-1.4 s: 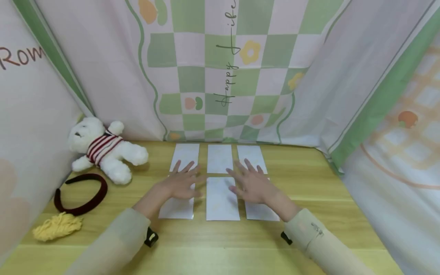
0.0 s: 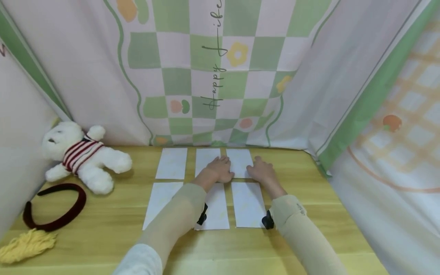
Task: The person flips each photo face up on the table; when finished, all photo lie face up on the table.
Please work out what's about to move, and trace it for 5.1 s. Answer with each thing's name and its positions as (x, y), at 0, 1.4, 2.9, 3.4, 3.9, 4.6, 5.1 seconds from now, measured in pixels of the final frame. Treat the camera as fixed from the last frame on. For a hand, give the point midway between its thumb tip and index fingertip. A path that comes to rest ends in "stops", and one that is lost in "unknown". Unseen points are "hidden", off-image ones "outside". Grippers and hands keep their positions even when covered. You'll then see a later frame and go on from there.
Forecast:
left hand: (241, 166) (242, 168) (248, 148) (245, 147) (243, 150) (245, 160) (250, 165)
right hand: (262, 161) (263, 154) (258, 147) (250, 152) (243, 157) (249, 163) (249, 165)

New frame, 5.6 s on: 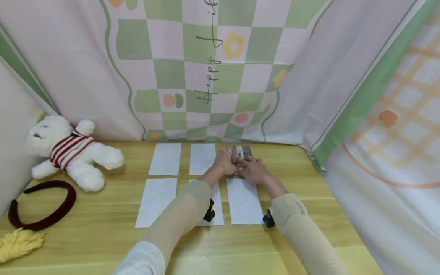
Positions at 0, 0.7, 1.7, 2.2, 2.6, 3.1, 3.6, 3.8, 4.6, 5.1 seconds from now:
left hand: (245, 165) (245, 163) (222, 158) (205, 159) (205, 161) (205, 162) (205, 162) (205, 162) (206, 164) (211, 160)
right hand: (245, 163) (245, 164) (237, 152) (225, 154) (224, 158) (225, 157) (224, 155) (224, 155) (226, 153) (228, 153)

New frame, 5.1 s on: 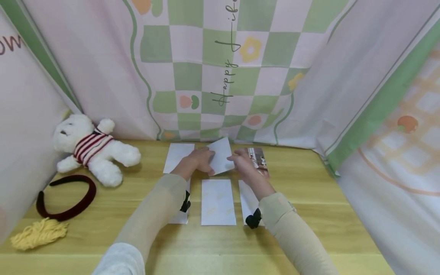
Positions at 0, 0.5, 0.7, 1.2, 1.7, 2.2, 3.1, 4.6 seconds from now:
left hand: (224, 161) (230, 154) (231, 152) (234, 148) (228, 144) (219, 147) (213, 155) (218, 160)
right hand: (240, 154) (236, 151) (235, 154) (234, 157) (226, 160) (225, 163) (230, 171) (230, 171)

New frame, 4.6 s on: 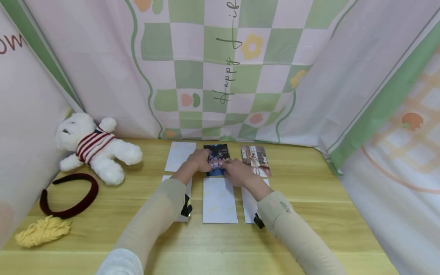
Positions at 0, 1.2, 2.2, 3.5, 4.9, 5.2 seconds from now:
left hand: (219, 159) (189, 158) (181, 161) (183, 165) (201, 140) (198, 139)
right hand: (231, 169) (207, 161) (199, 152) (207, 150) (203, 146) (201, 145)

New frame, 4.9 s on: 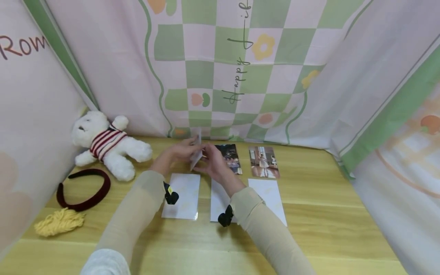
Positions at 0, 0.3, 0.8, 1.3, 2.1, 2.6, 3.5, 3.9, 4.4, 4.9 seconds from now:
left hand: (210, 140) (206, 139) (198, 141) (193, 149) (193, 156) (193, 153) (198, 156) (231, 166) (261, 198) (264, 207)
right hand: (211, 145) (210, 145) (199, 153) (200, 163) (201, 167) (201, 167) (210, 160) (244, 167) (278, 189) (283, 199)

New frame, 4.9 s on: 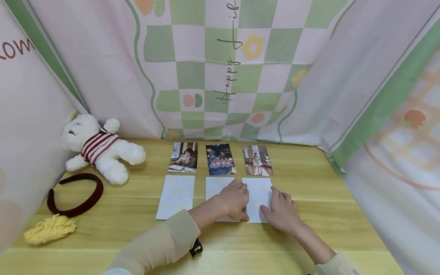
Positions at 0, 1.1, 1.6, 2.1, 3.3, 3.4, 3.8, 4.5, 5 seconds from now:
left hand: (258, 205) (255, 209) (264, 199) (271, 196) (263, 184) (262, 186) (261, 191) (268, 207) (267, 209)
right hand: (276, 196) (288, 189) (290, 188) (284, 183) (268, 206) (269, 208) (269, 211) unknown

